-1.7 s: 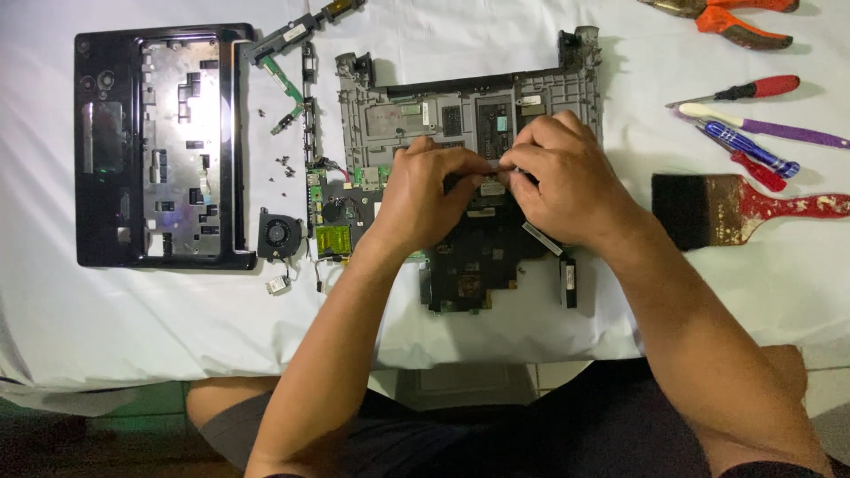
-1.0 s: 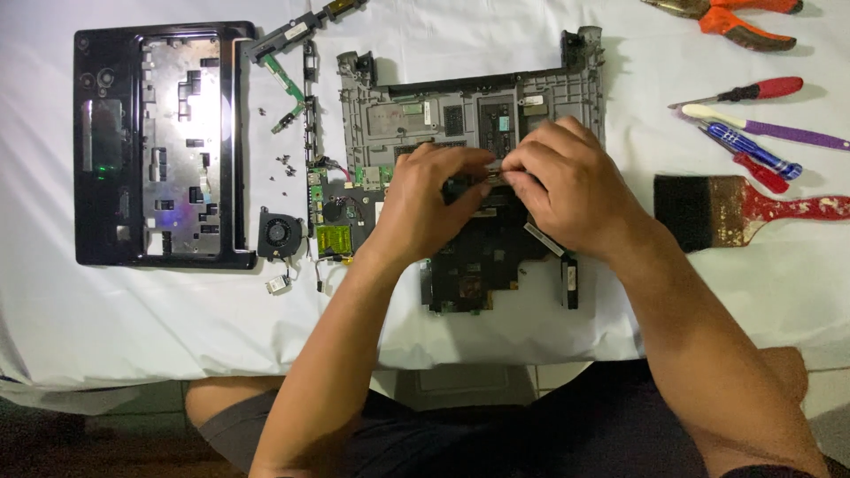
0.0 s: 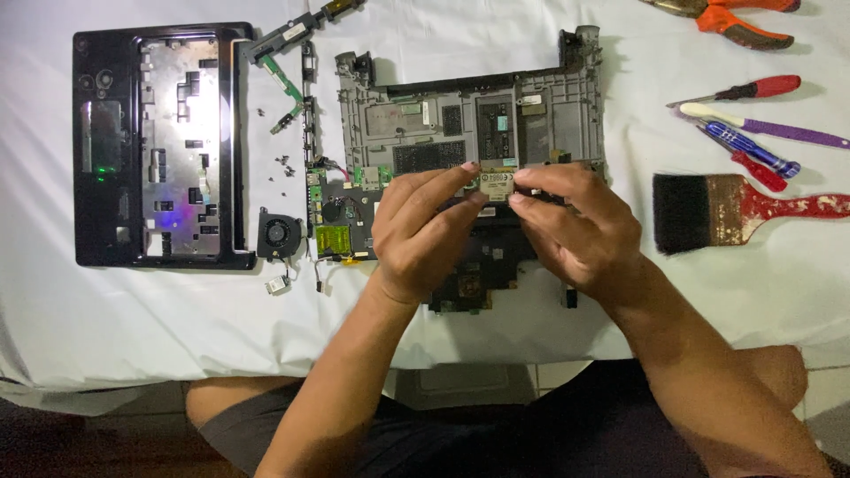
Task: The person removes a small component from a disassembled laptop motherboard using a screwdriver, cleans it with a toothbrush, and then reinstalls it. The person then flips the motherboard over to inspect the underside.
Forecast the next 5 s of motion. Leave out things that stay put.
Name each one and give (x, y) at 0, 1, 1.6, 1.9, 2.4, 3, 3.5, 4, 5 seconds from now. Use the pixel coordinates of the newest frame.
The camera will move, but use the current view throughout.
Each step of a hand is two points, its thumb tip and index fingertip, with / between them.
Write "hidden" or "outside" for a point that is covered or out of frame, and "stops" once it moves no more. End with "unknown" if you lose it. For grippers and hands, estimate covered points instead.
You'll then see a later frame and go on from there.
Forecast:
small wireless card with white label: (495, 185) (524, 239) (499, 184) (493, 182) stops
left hand: (484, 186)/(486, 201) (506, 264)/(495, 229) (487, 190)/(486, 185) (475, 179)/(479, 171) (475, 184)/(480, 177) (473, 192)/(481, 169) (484, 208)/(487, 180) (483, 209)/(488, 165) (485, 198)/(482, 175)
right hand: (518, 202)/(504, 203) (558, 274)/(561, 257) (513, 179)/(509, 165) (509, 170)/(503, 165) (509, 173)/(503, 172) (513, 177)/(496, 175) (513, 192)/(500, 181) (525, 200)/(508, 174) (615, 254)/(624, 237)

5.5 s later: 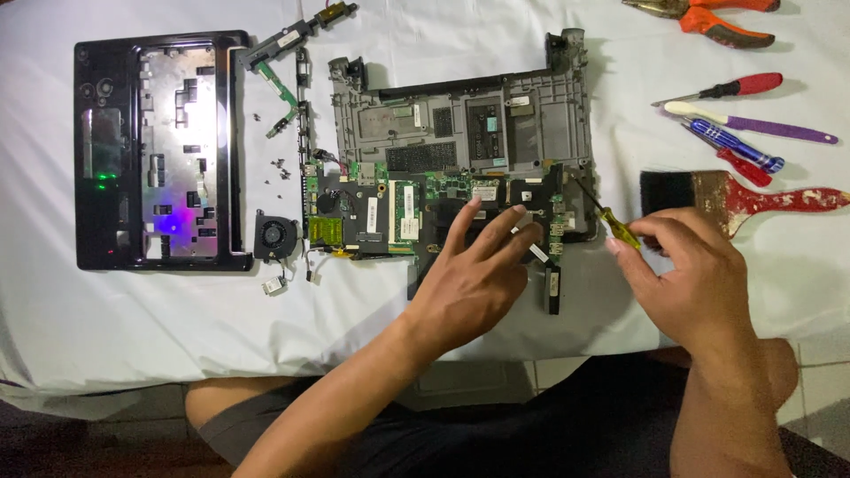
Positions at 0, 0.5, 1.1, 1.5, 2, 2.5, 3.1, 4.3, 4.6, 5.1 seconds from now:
yellow-handled screwdriver: (615, 226) (611, 232) (610, 277) (612, 270) (599, 251) (538, 176) (529, 169) (509, 162) (508, 159) (507, 155)
left hand: (524, 270)/(507, 286) (520, 266)/(521, 264) (491, 246)/(478, 237) (491, 263)/(476, 247) (498, 246)/(494, 237) (473, 208)/(501, 154) (479, 213)/(498, 157) (495, 188)/(483, 108) (489, 196)/(493, 106) (494, 218)/(470, 127)
right hand: (617, 239)/(632, 229) (612, 243)/(625, 233) (617, 286)/(623, 265) (626, 279)/(633, 256) (608, 256)/(625, 239) (525, 177)/(535, 160) (516, 173)/(524, 161) (478, 176)/(520, 157) (475, 179)/(508, 167) (494, 165)/(506, 135)

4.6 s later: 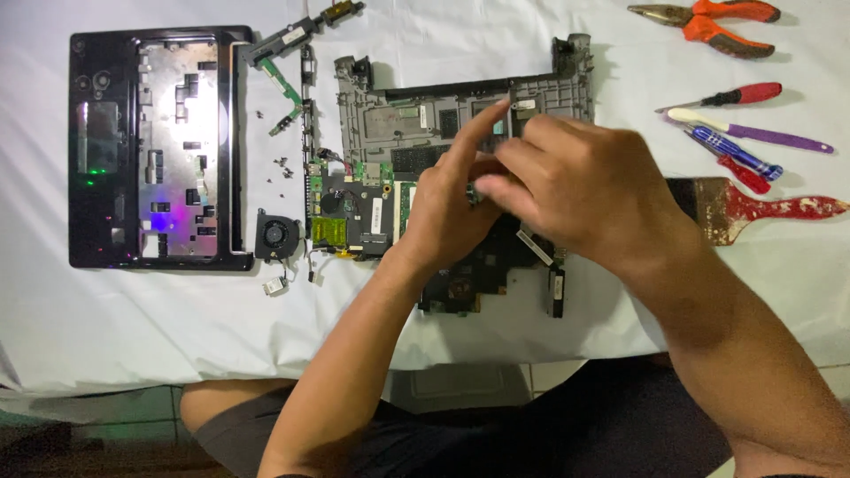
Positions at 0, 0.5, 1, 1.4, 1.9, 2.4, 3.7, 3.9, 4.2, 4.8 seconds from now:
left hand: (493, 196)/(500, 106) (496, 218)/(475, 127) (484, 194)/(477, 161) (515, 263)/(506, 276) (514, 270)/(517, 276) (503, 243)/(497, 255) (451, 194)/(437, 183) (455, 195)/(440, 183) (471, 183)/(471, 165) (455, 200)/(483, 146)
right hand: (480, 179)/(513, 167) (499, 165)/(511, 136) (480, 184)/(485, 175) (499, 182)/(488, 164) (490, 182)/(490, 177) (501, 172)/(506, 160) (542, 167)/(539, 151) (538, 172)/(535, 155) (521, 167)/(522, 152) (495, 169)/(498, 153)

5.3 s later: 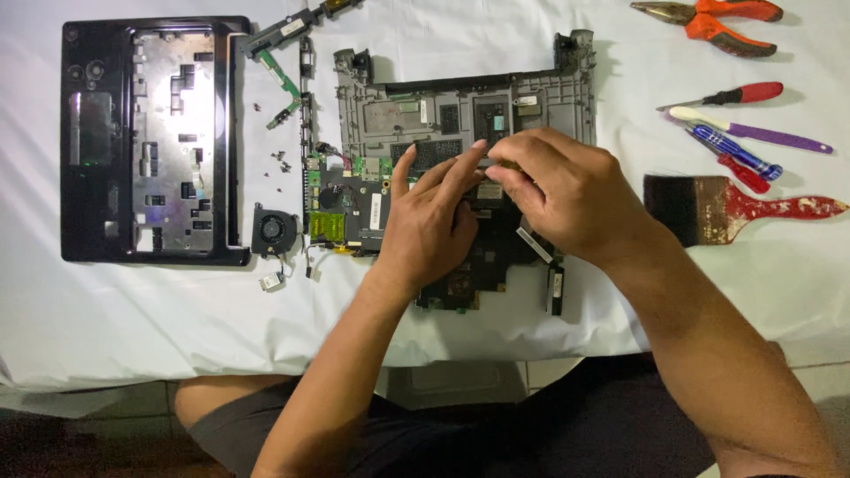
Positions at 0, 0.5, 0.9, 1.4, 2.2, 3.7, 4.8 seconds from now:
yellow-handled screwdriver: (505, 163) (503, 164) (502, 165) (501, 165) (494, 162) (490, 139) hidden
left hand: (456, 203)/(481, 148) (454, 209)/(473, 145) (485, 218)/(464, 141) (490, 218)/(469, 156) (463, 168)/(469, 155) (504, 245)/(489, 195) (503, 246)/(489, 196)
right hand: (491, 169)/(494, 159) (487, 170)/(491, 156) (477, 172)/(487, 158) (506, 179)/(486, 152) (503, 176)/(471, 142) (481, 149)/(476, 120) (473, 154)/(481, 122)

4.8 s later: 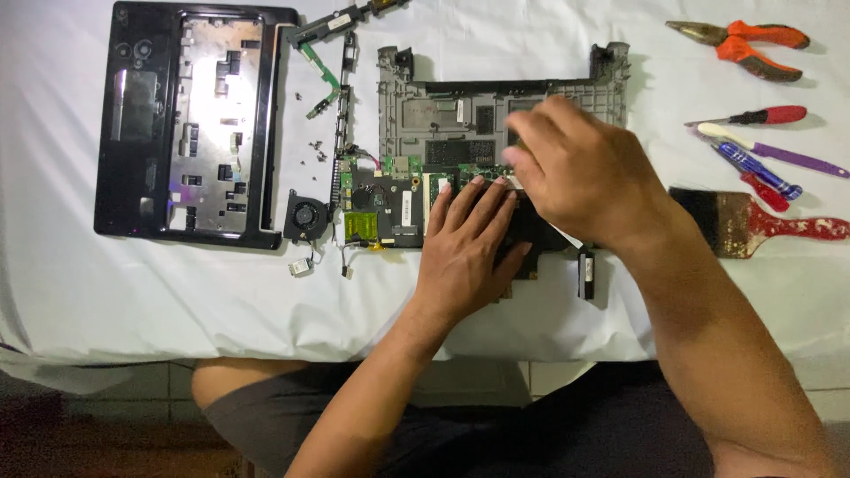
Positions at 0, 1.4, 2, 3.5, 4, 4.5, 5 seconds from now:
yellow-handled screwdriver: hidden hidden hidden (630, 155) (630, 168) (600, 256) (576, 236)
left hand: (525, 246)/(515, 196) (513, 170)/(507, 157) (502, 200)/(499, 145) (501, 192)/(510, 170) (503, 192)/(508, 169) (502, 195)/(508, 172) (515, 209)/(543, 181)
right hand: (508, 153)/(516, 123) (505, 155)/(513, 153) (506, 161)/(506, 154) (630, 145)/(646, 116) (644, 162)/(657, 153) (587, 247)/(587, 237) (579, 245)/(576, 233)

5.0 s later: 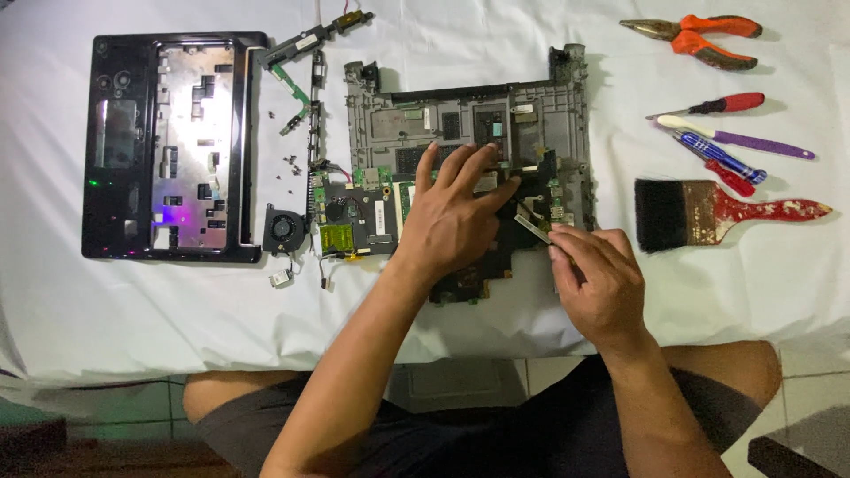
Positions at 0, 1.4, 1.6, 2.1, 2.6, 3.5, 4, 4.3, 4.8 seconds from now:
yellow-handled screwdriver: (547, 236) (554, 185) (554, 183) (565, 174) (602, 151) (611, 163) (607, 165) (606, 169) (595, 170)
small white sticker: hidden (531, 185) (531, 183) (536, 179) (574, 158) (576, 170) (571, 171) (570, 174) (565, 174)
left hand: (488, 213)/(512, 184) (487, 208)/(510, 179) (487, 209)/(510, 179) (498, 200)/(512, 175) (505, 200)/(509, 177) (518, 214)/(527, 171) (506, 204)/(509, 189) (498, 201)/(501, 164) (508, 203)/(509, 172)
right hand: (551, 245)/(547, 234) (536, 185)/(540, 180) (537, 182)/(544, 178) (548, 178)/(554, 175) (581, 161)/(579, 165) (588, 171)/(584, 172) (586, 173)/(582, 173) (582, 176)/(579, 173) (576, 175)/(571, 178)

